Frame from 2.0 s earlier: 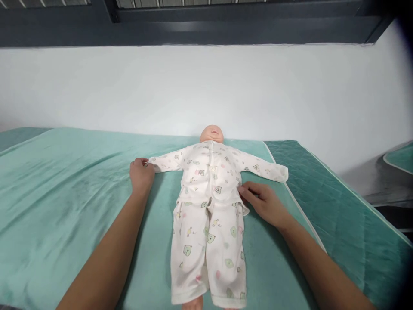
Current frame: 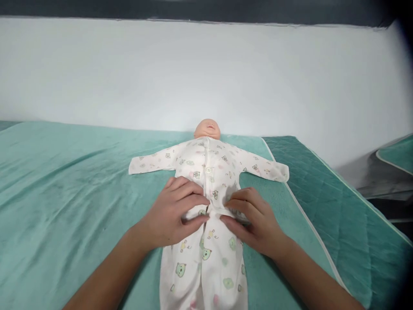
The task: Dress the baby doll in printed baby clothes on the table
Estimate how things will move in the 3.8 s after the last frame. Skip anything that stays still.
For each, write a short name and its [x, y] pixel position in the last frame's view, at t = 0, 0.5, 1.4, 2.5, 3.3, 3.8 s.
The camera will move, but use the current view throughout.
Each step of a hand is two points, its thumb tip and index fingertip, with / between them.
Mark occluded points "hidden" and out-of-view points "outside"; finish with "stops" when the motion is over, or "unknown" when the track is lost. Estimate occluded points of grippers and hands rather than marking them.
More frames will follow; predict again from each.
printed button-up baby shirt: [208, 170] [208, 169] [208, 169] [207, 175] [207, 180] [207, 180]
printed baby pants: [204, 257] [204, 257] [204, 257] [204, 257] [202, 253] [203, 266]
left hand: [206, 216]/[209, 206] [197, 204]/[207, 199] [201, 209]/[212, 204] [174, 174]/[175, 177] outside/[171, 309] outside
right hand: [226, 218]/[226, 208] [240, 211]/[238, 210] [227, 221]/[218, 215] [243, 183]/[244, 200] outside outside

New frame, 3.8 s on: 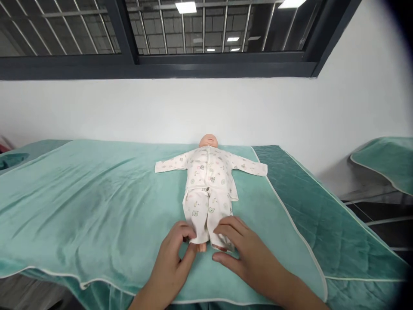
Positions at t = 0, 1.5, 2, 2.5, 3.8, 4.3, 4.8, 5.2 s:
baby doll: [208, 179] [209, 177] [210, 172] stops
printed button-up baby shirt: [208, 169] [207, 165] [208, 161] [210, 160] stops
printed baby pants: [208, 216] [209, 218] [211, 210] [214, 209] [212, 214] stops
white baby garment with teal prints: hidden hidden hidden hidden outside outside [198, 213] [282, 162]
left hand: [194, 240]/[196, 243] [196, 167]/[191, 166] [193, 163]/[191, 162] [194, 161]/[193, 164] unknown
right hand: [215, 254]/[216, 239] [223, 162]/[226, 172] [226, 158]/[224, 165] [228, 158]/[224, 163] [251, 247]/[251, 224] [252, 244]/[251, 224] [207, 245]/[216, 172] [280, 172]/[287, 150]

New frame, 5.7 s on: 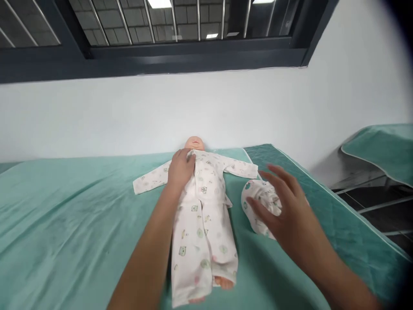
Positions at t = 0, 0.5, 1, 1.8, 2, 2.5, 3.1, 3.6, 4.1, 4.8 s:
printed button-up baby shirt: [203, 175] [197, 178] [199, 180] stops
left hand: [196, 155]/[194, 151] [191, 160]/[194, 154] [192, 162]/[197, 152] [192, 163]/[199, 153] [192, 161]/[199, 155] [192, 166]/[196, 157] [193, 163]/[196, 159] stops
right hand: [252, 199]/[259, 174] [200, 157]/[197, 155] [198, 160]/[193, 155] [199, 159]/[193, 155] [201, 157]/[197, 156] [203, 166]/[197, 160] [200, 166]/[195, 162] [202, 164]/[197, 165] [200, 165]/[195, 165] [200, 166]/[193, 165]

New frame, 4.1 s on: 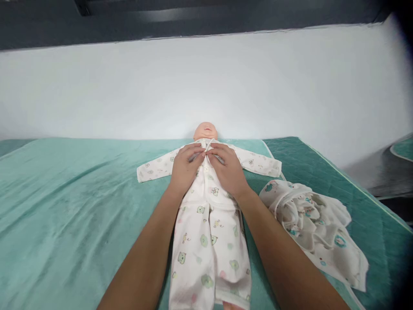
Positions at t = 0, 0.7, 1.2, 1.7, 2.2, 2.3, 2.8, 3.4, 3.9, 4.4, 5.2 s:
printed button-up baby shirt: [208, 175] [207, 175] [207, 175] [207, 175] [207, 175] [207, 175] [207, 175] [207, 177] [206, 179] [204, 182] [206, 178]
left hand: [204, 153]/[207, 151] [203, 153]/[208, 149] [204, 155]/[211, 150] [205, 154]/[210, 153] [201, 154]/[209, 151] [203, 154]/[208, 151] [200, 155]/[205, 151] [208, 161]/[210, 163] [206, 170]/[210, 167] [203, 168]/[203, 169] [204, 167]/[205, 167]
right hand: [211, 155]/[205, 155] [211, 156]/[203, 154] [215, 157]/[210, 146] [212, 157]/[207, 151] [212, 156]/[203, 150] [212, 156]/[203, 150] [212, 153]/[209, 154] [210, 156]/[210, 154] [202, 162]/[212, 168] [203, 173]/[209, 172] [212, 167]/[209, 172]

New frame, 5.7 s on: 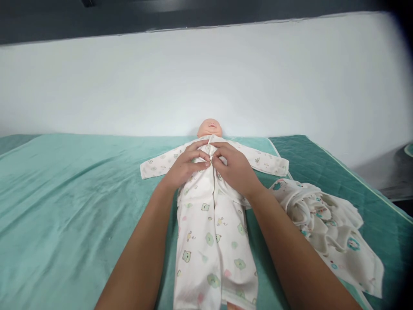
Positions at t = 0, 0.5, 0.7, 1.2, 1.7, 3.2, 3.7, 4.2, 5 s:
baby doll: [212, 185] [212, 185] [212, 185] [212, 185] [212, 185] [210, 185] [212, 186] [225, 181] [213, 187]
printed button-up baby shirt: [212, 176] [240, 169] [237, 172] [246, 161] [242, 181] [178, 187] [180, 189] [187, 179] [183, 187]
left hand: [210, 165]/[212, 165] [172, 144]/[176, 148] [191, 147]/[185, 148] [166, 152]/[162, 148] [187, 153]/[191, 145] [174, 155]/[180, 148] [172, 156]/[178, 153] [165, 160]/[172, 156] [171, 163]/[175, 153]
right hand: [217, 158]/[215, 165] [248, 144]/[246, 143] [231, 145]/[232, 141] [261, 144]/[260, 146] [235, 153]/[230, 146] [186, 161]/[185, 152] [182, 163]/[184, 160] [194, 147]/[190, 142] [194, 142]/[194, 140]

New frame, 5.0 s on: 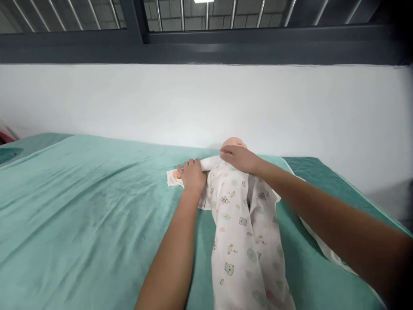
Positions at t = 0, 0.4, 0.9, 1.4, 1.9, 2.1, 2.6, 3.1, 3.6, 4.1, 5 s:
baby doll: [240, 197] [241, 195] [241, 195] [235, 196] [232, 195] [234, 197] [235, 199] [224, 194] [220, 189] [221, 193] [233, 192]
printed button-up baby shirt: [206, 195] [205, 195] [271, 190] [272, 195] [272, 193] [272, 193] [271, 192] [267, 188] [262, 188] [268, 188] [271, 203]
left hand: [197, 171]/[200, 162] [202, 171]/[207, 155] [254, 166]/[261, 163] [261, 168]/[260, 166] [262, 168]/[262, 164] [267, 175]/[267, 171] [263, 174]/[265, 167] [254, 166]/[257, 160] [245, 163]/[248, 157] [256, 165]/[259, 159] [226, 164]/[222, 155]
right hand: [223, 154]/[220, 152] [263, 170]/[260, 164] [271, 165]/[269, 162] [271, 166]/[268, 163] [279, 165]/[273, 165] [276, 166]/[271, 166] [277, 165]/[271, 167] [284, 165]/[277, 165] [282, 166]/[280, 163] [301, 168]/[303, 160] [249, 165]/[243, 161]

